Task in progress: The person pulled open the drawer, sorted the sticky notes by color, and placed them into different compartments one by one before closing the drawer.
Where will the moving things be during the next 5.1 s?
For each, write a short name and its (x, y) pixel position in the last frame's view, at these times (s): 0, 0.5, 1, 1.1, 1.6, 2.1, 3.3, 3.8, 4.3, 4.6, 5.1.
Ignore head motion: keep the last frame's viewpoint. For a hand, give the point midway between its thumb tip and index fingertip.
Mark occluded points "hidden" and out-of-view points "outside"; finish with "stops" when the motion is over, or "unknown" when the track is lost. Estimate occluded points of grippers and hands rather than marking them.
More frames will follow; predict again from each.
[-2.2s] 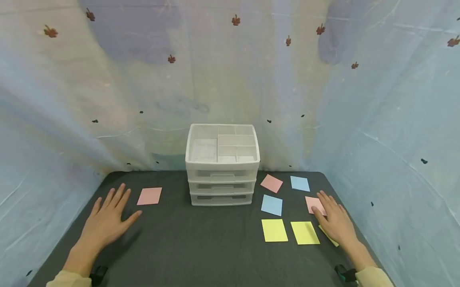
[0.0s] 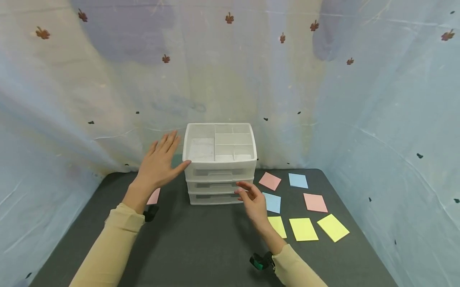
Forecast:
clear plastic drawer: (220, 172) (220, 172) (220, 172) (220, 172) (221, 172) (220, 173) (220, 185) (218, 191) stops
right hand: (235, 186) (224, 182) (218, 177) (217, 176) (216, 175) (217, 176) (217, 192) (217, 202) (217, 207) stops

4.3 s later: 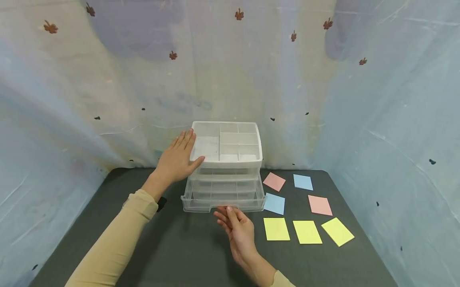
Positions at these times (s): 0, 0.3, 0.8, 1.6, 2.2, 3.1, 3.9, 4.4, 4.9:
right hand: (221, 207) (221, 207) (222, 210) (247, 214) (276, 210) (276, 223) (275, 228) stops

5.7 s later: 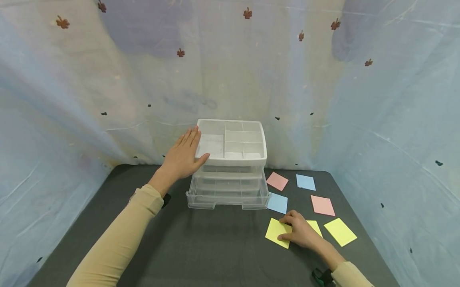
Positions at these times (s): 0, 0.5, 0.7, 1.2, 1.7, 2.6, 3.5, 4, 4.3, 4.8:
yellow sticky note pad: (279, 233) (279, 232) (279, 232) (280, 230) (284, 220) (288, 193) (280, 171) (262, 168) (249, 170) (227, 177)
right hand: (275, 232) (276, 228) (278, 225) (280, 221) (285, 212) (290, 186) (284, 164) (264, 161) (249, 163) (226, 169)

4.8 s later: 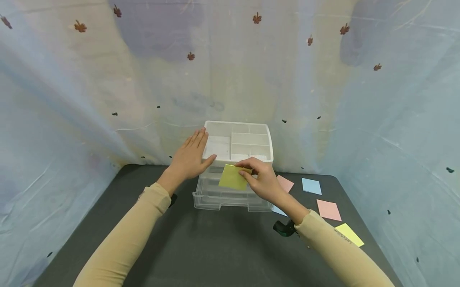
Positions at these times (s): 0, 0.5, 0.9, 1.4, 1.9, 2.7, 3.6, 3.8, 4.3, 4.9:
yellow sticky note pad: (234, 178) (220, 184) (215, 186) (213, 190) stops
right hand: (233, 170) (218, 176) (212, 178) (209, 180) (208, 181) (208, 185) (208, 184) (209, 182) (216, 175) (242, 170)

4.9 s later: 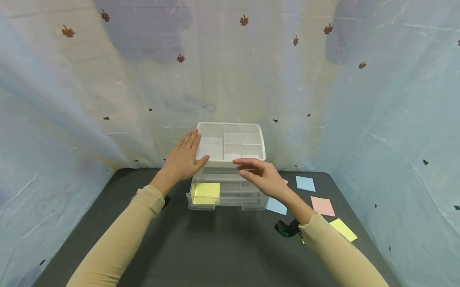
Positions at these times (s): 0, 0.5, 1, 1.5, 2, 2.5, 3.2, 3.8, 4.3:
right hand: (234, 169) (261, 167) (289, 171) (308, 187) (312, 207) (307, 222) (306, 228) stops

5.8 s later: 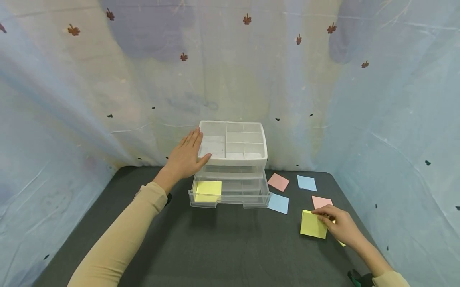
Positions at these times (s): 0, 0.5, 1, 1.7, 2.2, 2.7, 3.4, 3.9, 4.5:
yellow sticky note pad: (314, 224) (310, 207) (304, 188) (291, 170) (275, 164) (259, 168) (240, 180) (232, 186) (230, 189)
right hand: (314, 217) (313, 199) (308, 180) (294, 162) (278, 155) (260, 160) (239, 172) (229, 178) (227, 179)

